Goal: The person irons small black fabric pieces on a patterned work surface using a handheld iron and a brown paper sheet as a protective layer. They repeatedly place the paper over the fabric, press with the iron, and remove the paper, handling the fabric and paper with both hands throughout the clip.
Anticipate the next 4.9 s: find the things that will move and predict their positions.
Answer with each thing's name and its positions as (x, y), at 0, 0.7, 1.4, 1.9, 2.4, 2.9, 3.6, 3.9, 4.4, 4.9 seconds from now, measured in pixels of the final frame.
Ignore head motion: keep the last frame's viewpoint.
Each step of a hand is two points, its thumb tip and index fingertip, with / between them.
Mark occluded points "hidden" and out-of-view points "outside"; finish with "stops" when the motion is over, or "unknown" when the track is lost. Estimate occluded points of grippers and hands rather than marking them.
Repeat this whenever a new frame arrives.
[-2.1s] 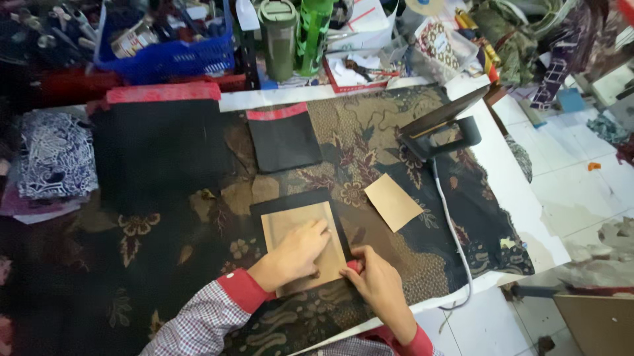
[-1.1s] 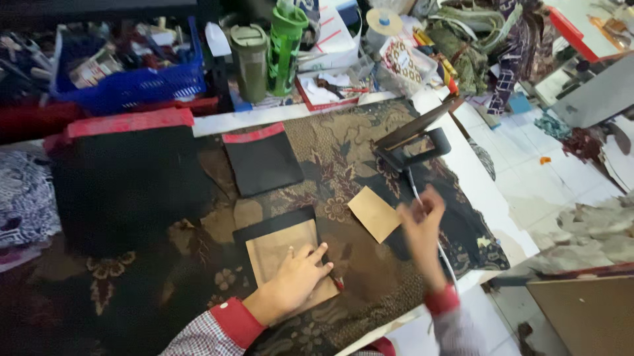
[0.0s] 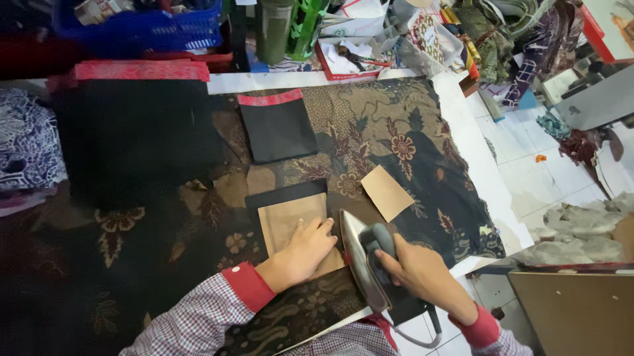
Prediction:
handheld electric iron: (371, 261) (347, 237) (339, 222) (358, 264) (443, 142) (429, 147) stops
small brown paper piece: (387, 193) (387, 193) (387, 193) (387, 193) (387, 193) (381, 182) (340, 214) (324, 198) (352, 156) (362, 161)
left hand: (316, 257)/(332, 239) (301, 252)/(311, 225) (301, 256)/(310, 217) (300, 252)/(326, 209) (301, 257)/(323, 211) (302, 255)/(325, 208) (301, 256)/(318, 196) (301, 258)/(313, 193) (294, 266)/(289, 223) (268, 262)/(267, 222)
right hand: (381, 255)/(394, 254) (357, 234)/(378, 232) (346, 217)/(364, 211) (366, 270)/(383, 258) (447, 158)/(452, 150) (368, 201)/(382, 186) (350, 230)/(328, 210) (334, 212)/(317, 197) (366, 173)/(353, 152) (292, 277)/(275, 235)

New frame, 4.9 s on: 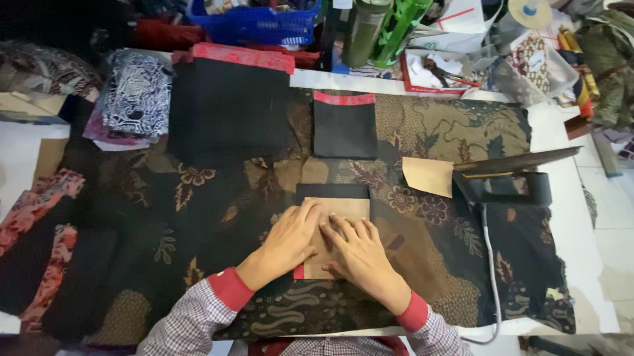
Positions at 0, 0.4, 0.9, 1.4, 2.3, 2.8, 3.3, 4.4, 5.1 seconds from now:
handheld electric iron: (509, 178) (509, 178) (509, 178) (509, 178) (509, 178) (402, 272) (332, 305) (324, 268) (319, 246)
left hand: (311, 247)/(319, 210) (291, 254)/(284, 231) (296, 261)/(302, 242) (306, 269)/(304, 235) (310, 268)/(321, 220) (307, 269)/(318, 223) (307, 260)/(318, 221) (314, 201)/(313, 203) (312, 179)/(312, 182)
right hand: (330, 268)/(323, 224) (326, 267)/(322, 225) (329, 265)/(324, 223) (329, 264)/(324, 223) (489, 193)/(523, 184) (421, 272)/(425, 260) (328, 308)/(352, 296) (318, 258)/(341, 256) (312, 231)/(336, 231)

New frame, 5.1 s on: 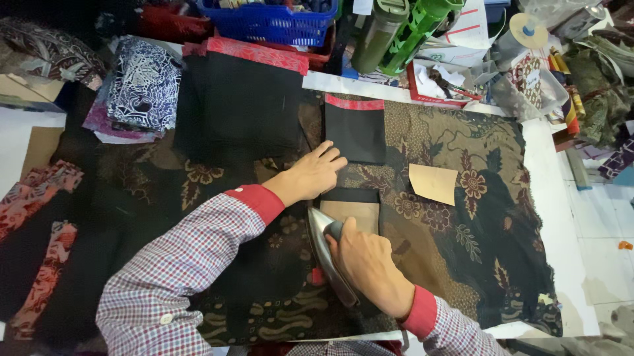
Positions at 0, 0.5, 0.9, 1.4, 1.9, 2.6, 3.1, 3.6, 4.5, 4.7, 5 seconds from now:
handheld electric iron: (334, 251) (336, 230) (337, 225) (530, 184) (521, 193) stops
small brown paper piece: (433, 184) (433, 184) (433, 184) (433, 184) (430, 182) (307, 235) (320, 213) (321, 197) (451, 183) stops
left hand: (323, 185)/(324, 188) (306, 192)/(313, 183) (324, 273)/(327, 268) (348, 277)/(341, 260) (356, 264)/(355, 258) (364, 277)/(362, 265) (364, 273)/(364, 267) (360, 259)/(359, 253) (375, 233)/(394, 218) (376, 235)/(391, 220) (372, 238)/(387, 219)
right hand: (328, 236)/(351, 237) (328, 206)/(351, 208) (333, 200)/(355, 200) (542, 195)/(560, 196) (426, 201)/(428, 175) (323, 254)/(299, 255) (332, 235)/(307, 225) (339, 216)/(317, 201) (386, 203)/(390, 187) (386, 200)/(387, 187) (387, 197)/(387, 191)

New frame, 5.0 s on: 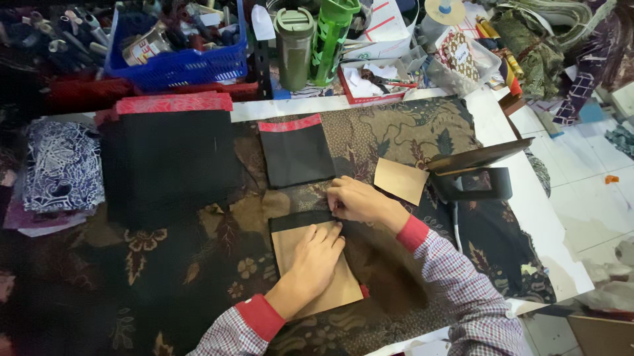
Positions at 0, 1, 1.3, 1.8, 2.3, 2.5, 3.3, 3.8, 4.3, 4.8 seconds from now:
handheld electric iron: (474, 172) (474, 172) (474, 172) (474, 172) (476, 173) (472, 161) (363, 239) (371, 245) stops
black fabric piece with red trim: (303, 220) (300, 225) (300, 228) (298, 235) (293, 235) (290, 236) (348, 277) (274, 240) (271, 239) (267, 239)
left hand: (331, 260)/(341, 237) (332, 259)/(340, 237) (335, 255)/(339, 235) (333, 254)/(339, 234) (334, 254)/(339, 236) (333, 255)/(338, 236) (308, 252)/(305, 253) (260, 251)/(254, 240) (262, 255)/(261, 244) (261, 257)/(263, 244)
right hand: (337, 214)/(335, 208) (345, 223)/(330, 200) (347, 225)/(337, 204) (352, 234)/(341, 210) (467, 185)/(496, 179) (473, 173)/(488, 166) (354, 234)/(375, 214) (296, 267)/(277, 242) (286, 256)/(273, 239) (272, 232)/(278, 227)

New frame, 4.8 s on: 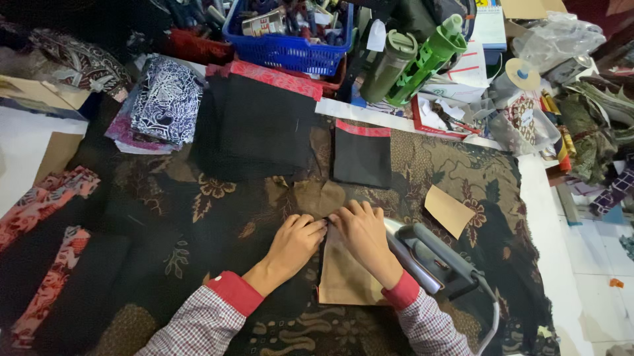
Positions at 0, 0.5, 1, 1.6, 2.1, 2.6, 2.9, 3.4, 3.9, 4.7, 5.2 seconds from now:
handheld electric iron: (431, 258) (431, 258) (431, 258) (431, 258) (393, 230) (362, 225) (373, 234) (435, 259) (515, 213) (518, 217) (518, 217)
small brown paper piece: (449, 211) (449, 211) (449, 211) (449, 211) (449, 211) (449, 211) (449, 211) (449, 211) (449, 211) (375, 220) (370, 251)
black fabric piece with red trim: (328, 223) (325, 226) (325, 227) (347, 229) (346, 228) (365, 230) stops
left hand: (319, 238)/(324, 227) (325, 248)/(326, 227) stops
right hand: (334, 219)/(338, 217) (330, 226)/(329, 219) (330, 228)/(330, 223) (370, 239)/(366, 224) (378, 225)/(403, 220) (343, 228)/(369, 218) (356, 237)/(382, 230) (421, 249)/(438, 242) (510, 227)/(514, 230) (373, 241)/(364, 214) (369, 269)/(356, 248)

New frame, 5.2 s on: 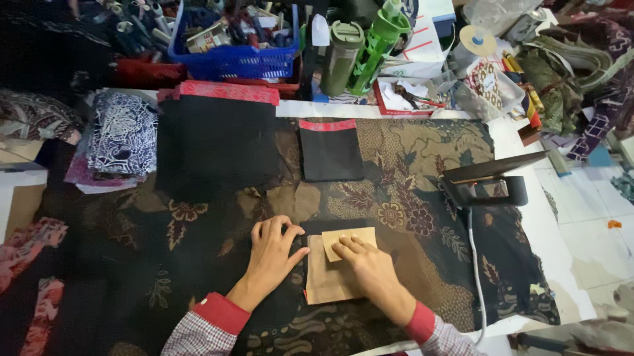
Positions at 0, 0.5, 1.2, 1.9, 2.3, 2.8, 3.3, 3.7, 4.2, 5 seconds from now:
handheld electric iron: (490, 182) (490, 182) (490, 182) (490, 182) (490, 182) (490, 182) (490, 182) (490, 182) (490, 175) (407, 284)
large brown paper square: (337, 271) (337, 271) (338, 263) (390, 183) stops
small brown paper piece: (349, 243) (328, 233) (411, 230) stops
black fabric piece with red trim: (322, 227) (322, 227) (322, 227) (322, 227) (352, 259) (352, 252) (353, 267) (336, 260) stops
left hand: (307, 251)/(300, 231) (304, 252)/(294, 226) (305, 246)/(307, 223) (303, 304)/(296, 296) (307, 305)/(317, 293) (327, 279)/(328, 272) (306, 244)/(304, 240) (290, 234)/(292, 227) (297, 240)/(290, 224) (298, 241)/(294, 225)
right hand: (351, 261)/(335, 243) (327, 254)/(315, 232) (371, 294)/(361, 277) (413, 275)/(410, 266) (383, 295)/(380, 282) (381, 288)/(379, 278) (366, 223)/(361, 219) (422, 217)/(433, 203) (496, 184)/(506, 177) (391, 281)/(414, 277)

